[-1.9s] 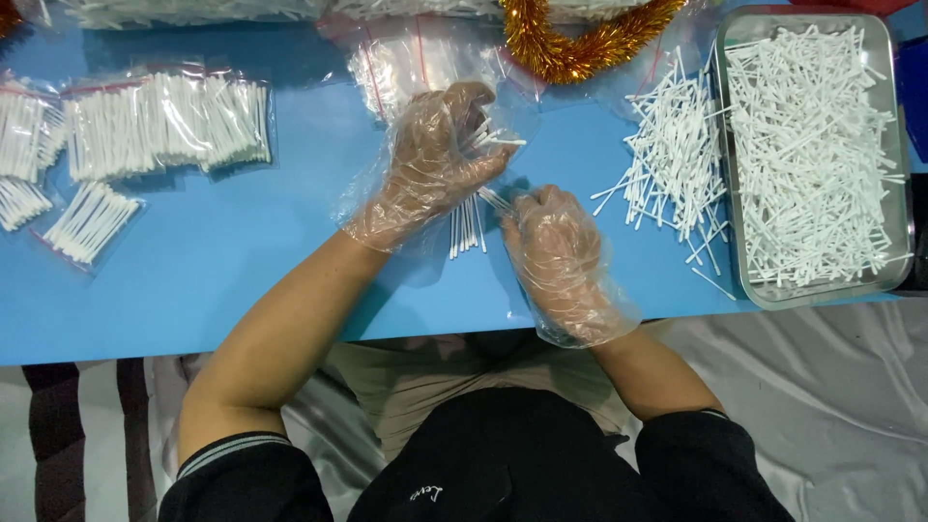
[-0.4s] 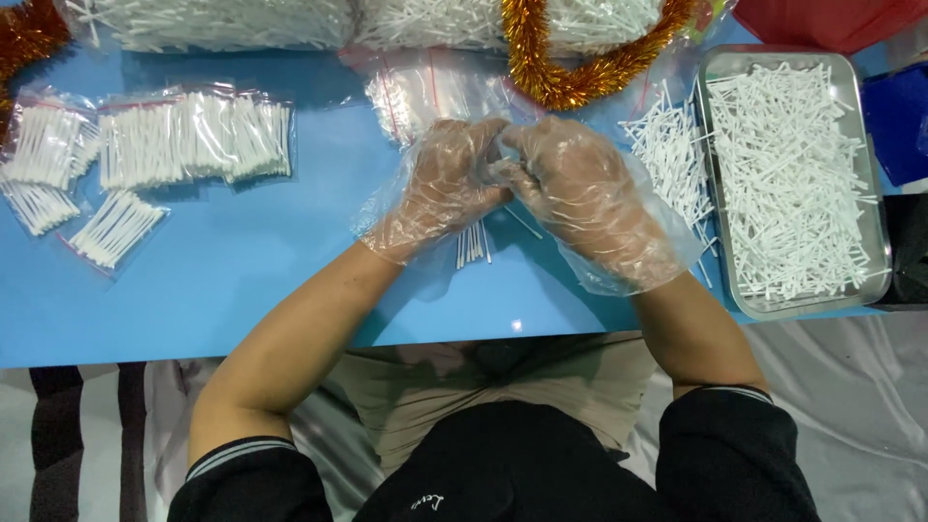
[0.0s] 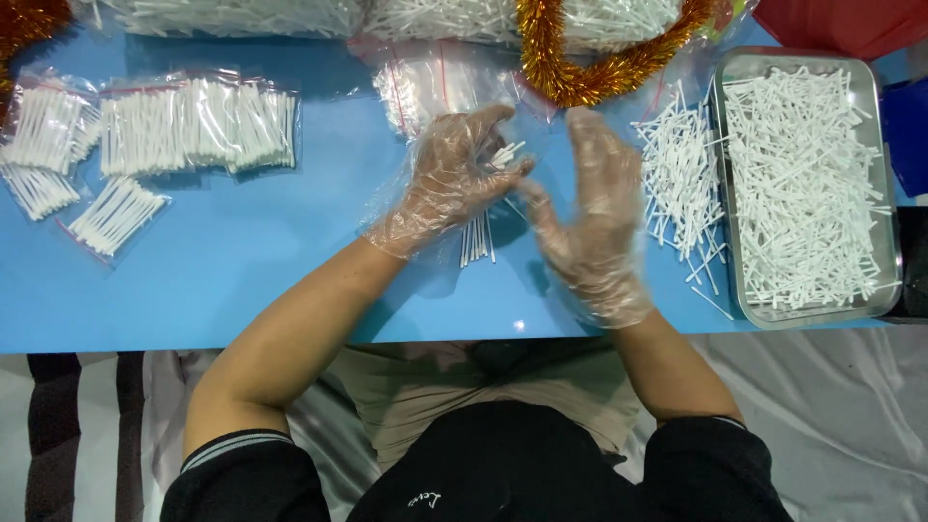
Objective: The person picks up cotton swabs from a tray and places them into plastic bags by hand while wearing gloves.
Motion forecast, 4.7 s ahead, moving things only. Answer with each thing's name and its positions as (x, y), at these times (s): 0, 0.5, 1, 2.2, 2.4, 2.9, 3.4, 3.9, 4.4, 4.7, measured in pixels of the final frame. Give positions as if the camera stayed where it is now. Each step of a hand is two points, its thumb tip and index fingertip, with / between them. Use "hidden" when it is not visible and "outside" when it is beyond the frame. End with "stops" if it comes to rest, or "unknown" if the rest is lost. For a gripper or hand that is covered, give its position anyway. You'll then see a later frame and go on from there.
small bunch of white cotton swabs: (477, 238) (477, 238) (490, 216) (499, 143) hidden hidden hidden hidden hidden hidden
small bunch of white cotton swabs: hidden hidden (471, 238) (471, 238) (471, 238) (481, 219) (503, 206) (539, 155) hidden hidden
left hand: (529, 170)/(512, 114) (520, 135)/(498, 93) (521, 142)/(503, 101) (533, 159)/(523, 109) (522, 144)/(503, 98) (520, 139)/(491, 95) (521, 142)/(500, 102) (528, 155)/(517, 122) (524, 149)/(506, 99) (528, 158)/(512, 106)
right hand: (516, 188)/(547, 126) (493, 229)/(539, 197) (504, 234)/(502, 230) (509, 141)/(508, 112) (521, 192)/(530, 178) (507, 233)/(503, 231) (516, 216)/(513, 220) (557, 158)/(555, 166) (535, 183)/(537, 168) (538, 221)/(534, 228)

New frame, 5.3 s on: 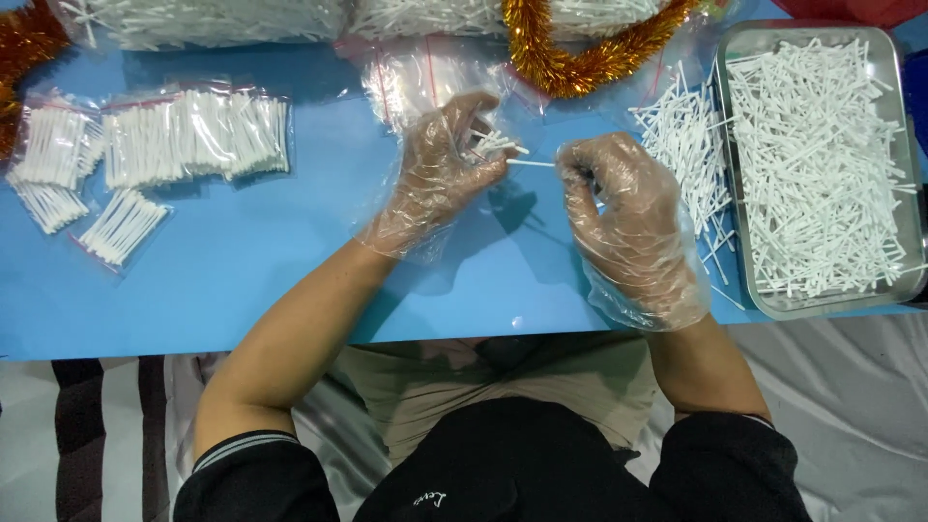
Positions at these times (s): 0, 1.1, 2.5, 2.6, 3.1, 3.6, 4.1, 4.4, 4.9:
small clear zip bag of cotton swabs: (483, 146) (484, 141) (507, 158) (514, 157) (521, 162) (523, 148) (523, 143) (531, 141) (529, 126)
left hand: (513, 149)/(497, 98) (530, 155)/(506, 86) (531, 175)/(527, 82) (532, 170)/(534, 85) (515, 135)/(512, 165) (535, 150)/(506, 166) (533, 143)/(509, 160) (547, 163)/(521, 169) (547, 157)/(529, 135)
right hand: (581, 166)/(563, 167) (450, 177)/(506, 74) (512, 167)/(513, 160) (526, 151)/(528, 147) (551, 123)/(535, 112) (519, 143)/(535, 97) (519, 133)/(529, 102) (528, 130)/(532, 87) (517, 125)/(512, 133)

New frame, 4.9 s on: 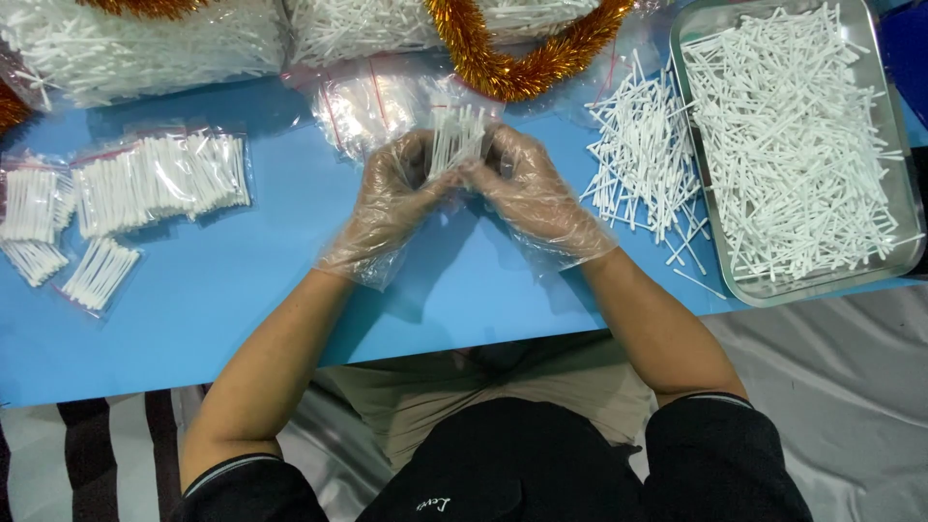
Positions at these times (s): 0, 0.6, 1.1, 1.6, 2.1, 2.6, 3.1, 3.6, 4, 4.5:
small clear zip bag of cotton swabs: (458, 145) (461, 162) (456, 165) (463, 181) (461, 191) (457, 171) (458, 173) (458, 186) (462, 188) (461, 164)
left hand: (479, 174)/(464, 151) (476, 164)/(467, 163) (472, 167)/(457, 163) (465, 186)/(456, 196) (470, 181)/(452, 205) (462, 164)/(456, 181) (465, 168)/(464, 172) (466, 167)/(447, 199) (470, 165)/(446, 206) (455, 151)/(444, 177)
right hand: (441, 147)/(442, 154) (453, 152)/(462, 157) (452, 142)/(452, 141) (464, 162)/(462, 126) (459, 179)/(452, 156) (480, 144)/(482, 136) (474, 151)/(474, 146) (464, 167)/(455, 151) (453, 177)/(442, 146) (480, 132)/(478, 118)

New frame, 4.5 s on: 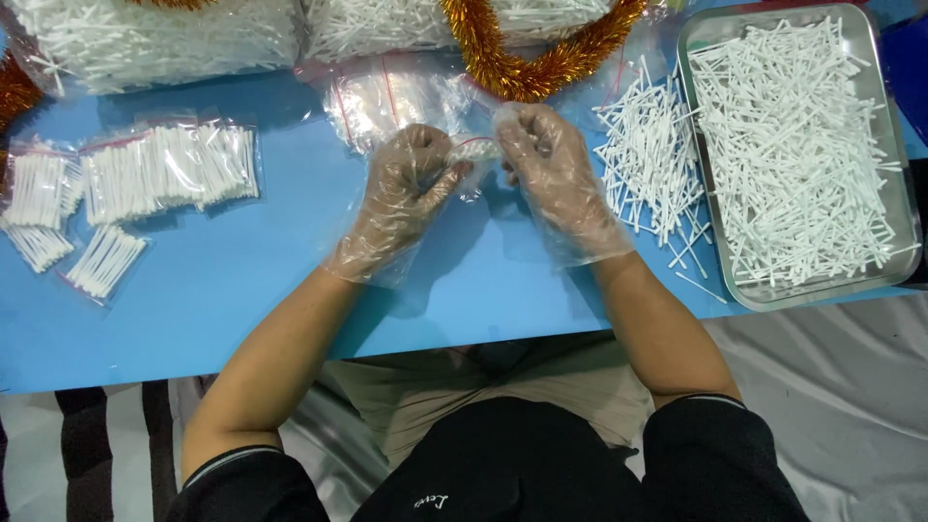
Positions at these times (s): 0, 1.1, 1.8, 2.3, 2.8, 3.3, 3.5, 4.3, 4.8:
small clear zip bag of cotton swabs: (473, 162) (472, 177) (471, 183) (470, 183) (469, 178) stops
left hand: (467, 149)/(455, 174) (488, 189)/(490, 200) (495, 190)/(469, 219) (496, 184)/(476, 209) (490, 180)/(471, 204) (477, 168)/(462, 195) (479, 177)/(462, 200) (483, 194)/(481, 196) (499, 196)/(483, 209)
right hand: (493, 131)/(491, 117) (477, 158)/(488, 119) (474, 181)/(467, 150) (484, 168)/(477, 150) (484, 166)/(480, 150) (490, 155)/(489, 148) (497, 156)/(496, 105) (525, 119)/(508, 130) (488, 143)/(495, 138)

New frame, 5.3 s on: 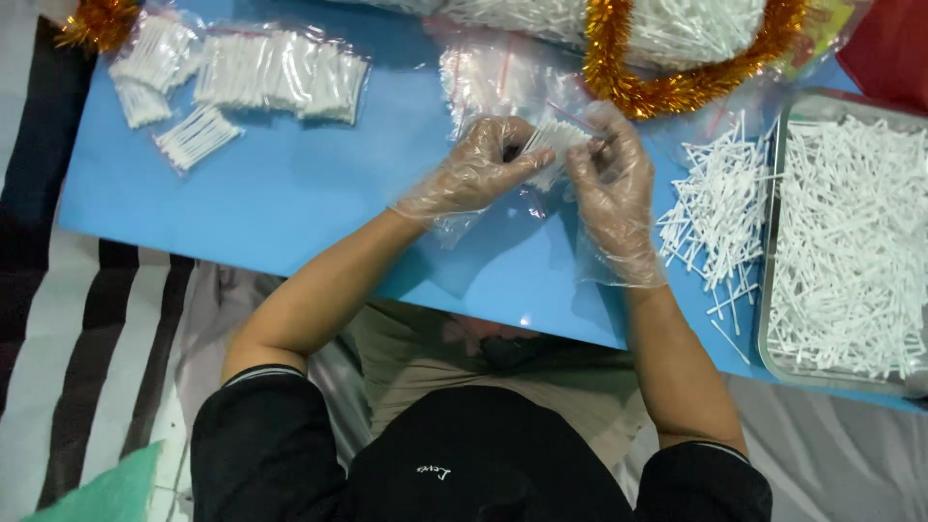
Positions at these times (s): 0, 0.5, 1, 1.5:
small clear zip bag of cotton swabs: (555, 148) (331, 79) (319, 69) (331, 78)
left hand: (553, 149)/(510, 171) (326, 85)/(294, 117) (291, 54)/(270, 28) (398, 197)/(392, 181)
right hand: (571, 145)/(586, 120) (396, 177)/(404, 119) (358, 114)/(356, 104) (390, 155)/(390, 119)

